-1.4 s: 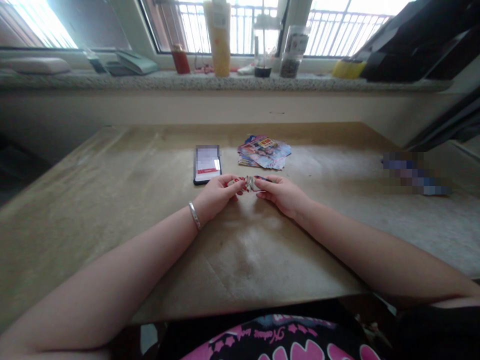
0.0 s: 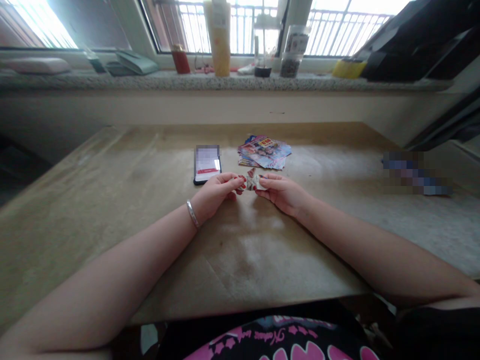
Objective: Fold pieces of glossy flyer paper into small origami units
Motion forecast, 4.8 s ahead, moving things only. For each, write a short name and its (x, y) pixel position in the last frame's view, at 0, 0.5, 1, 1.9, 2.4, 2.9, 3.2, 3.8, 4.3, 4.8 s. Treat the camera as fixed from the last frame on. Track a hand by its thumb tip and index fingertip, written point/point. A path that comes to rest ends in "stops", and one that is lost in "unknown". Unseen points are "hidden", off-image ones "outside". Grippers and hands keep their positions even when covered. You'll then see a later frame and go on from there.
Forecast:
small folded paper origami crane: (253, 181) (253, 180) (251, 180) (250, 177) (250, 175) (250, 173) (243, 164) (251, 179) (248, 187) (247, 183)
left hand: (248, 180)/(243, 188) (247, 180)/(243, 188) (247, 180)/(242, 187) (242, 176)/(242, 181) (239, 172)/(240, 179) (235, 169)/(229, 178) (235, 171)/(236, 178) (245, 178)/(237, 190) (242, 183)/(240, 184) (234, 182)/(236, 175)
right hand: (258, 182)/(260, 183) (259, 182)/(259, 182) (257, 180)/(256, 180) (258, 174)/(252, 173) (262, 171)/(257, 171) (267, 164)/(265, 175) (267, 161)/(267, 175) (258, 174)/(264, 178) (254, 182)/(258, 183) (254, 180)/(259, 182)

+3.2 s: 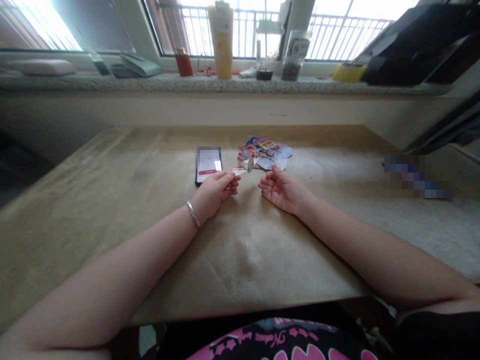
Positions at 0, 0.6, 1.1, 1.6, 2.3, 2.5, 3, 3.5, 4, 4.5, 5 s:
small folded paper origami crane: (247, 166) (254, 181) (251, 190) (250, 186) (236, 152) (234, 146) (229, 149) stops
left hand: (238, 173)/(238, 180) (248, 180)/(240, 191) (244, 185)/(242, 186) (236, 184)/(238, 177) (241, 192)/(241, 190) stops
right hand: (269, 163)/(269, 177) (260, 176)/(266, 180) (256, 184)/(260, 185) (256, 182)/(261, 184) (242, 150)/(242, 152) (240, 145)/(241, 147) (239, 150)/(240, 147) (267, 163)/(268, 151) (268, 168)/(267, 164) (268, 165)/(271, 165) (272, 171)/(269, 173)

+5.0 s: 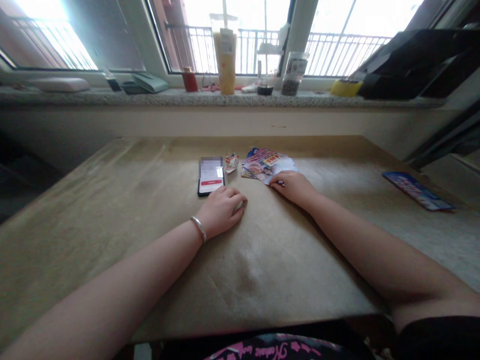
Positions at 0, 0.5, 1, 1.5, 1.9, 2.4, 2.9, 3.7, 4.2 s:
square sheet of glossy flyer paper: (266, 170) (264, 190) (261, 206) (267, 211) (267, 212) (268, 218) (268, 225) (262, 218) (259, 217)
left hand: (244, 209)/(246, 203) (243, 208)/(247, 199) (248, 210)/(250, 198) (244, 214)/(252, 205) (238, 215)/(250, 209) (244, 227)/(261, 216) (246, 224)/(258, 222) (238, 215)/(249, 213) (235, 212)/(246, 211)
right hand: (272, 185)/(270, 187) (270, 214)/(271, 216) (279, 228)/(279, 228) (289, 220)/(287, 221) (289, 220)/(286, 221) (275, 211)/(271, 212) (262, 212)/(260, 212) (273, 221)/(256, 214) (262, 217)/(247, 209)

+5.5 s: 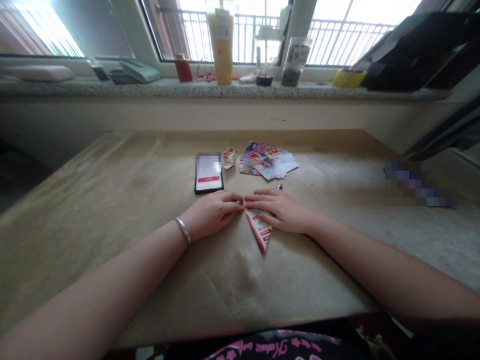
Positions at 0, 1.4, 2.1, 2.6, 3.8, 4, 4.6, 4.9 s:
square sheet of glossy flyer paper: (262, 222) (261, 216) (263, 215) (264, 214) stops
left hand: (236, 211)/(246, 211) (255, 219)/(252, 212) (256, 220)/(259, 211) (258, 225)/(260, 211) (259, 224)/(265, 213) stops
right hand: (259, 216)/(246, 208) (265, 215)/(263, 217) (270, 216)/(269, 217) (271, 217)/(271, 207) (285, 216)/(279, 221) (286, 210)/(281, 214) (286, 203)/(282, 204) (286, 201)/(281, 201)

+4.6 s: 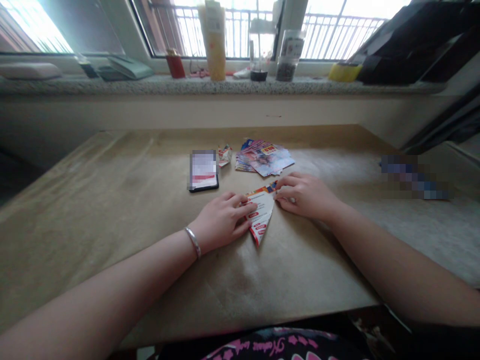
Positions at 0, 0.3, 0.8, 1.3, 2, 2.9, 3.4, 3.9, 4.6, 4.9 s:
square sheet of glossy flyer paper: (261, 209) (261, 209) (261, 208) (261, 209) (260, 210) (253, 193) (252, 195) (251, 197) (251, 192) (251, 192)
left hand: (252, 221)/(258, 210) (252, 221)/(258, 209) (252, 221)/(258, 210) (252, 221)/(258, 210) (252, 221)/(258, 210) (252, 215)/(257, 213) (248, 217)/(255, 214) (242, 216)/(250, 215) (237, 214)/(245, 206) (237, 213)/(245, 207)
right hand: (280, 199)/(276, 200) (280, 197)/(276, 197) (281, 191)/(279, 192) (282, 186)/(281, 187) (275, 207)/(267, 208) (260, 209)/(256, 203) (263, 209)/(256, 208) (264, 209)/(255, 208) (265, 206)/(254, 202) (266, 205)/(255, 202)

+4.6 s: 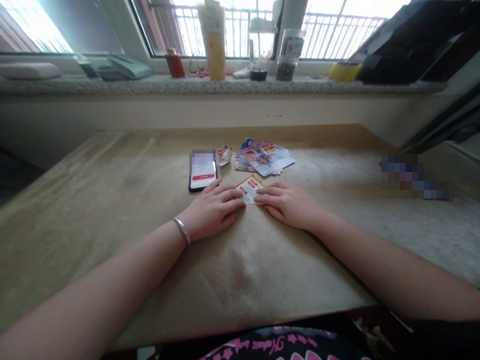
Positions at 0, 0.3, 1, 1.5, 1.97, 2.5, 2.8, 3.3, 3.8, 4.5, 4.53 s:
left hand: (237, 214)/(245, 206) (237, 214)/(245, 207) (225, 212)/(237, 209) (216, 210)/(228, 208) (209, 208)/(221, 211) (201, 204)/(211, 210) (216, 207)/(226, 202) (211, 208)/(220, 210) (204, 206)/(214, 211) (227, 213)/(231, 212) (227, 214)/(232, 213)
right hand: (265, 207)/(254, 203) (266, 205)/(254, 203) (265, 204)/(254, 203) (266, 204)/(254, 203) (266, 204)/(254, 203) (268, 204)/(256, 203) (266, 204)/(254, 203) (279, 203)/(271, 209) (292, 202)/(287, 208) (281, 197)/(276, 196) (280, 196)/(276, 195)

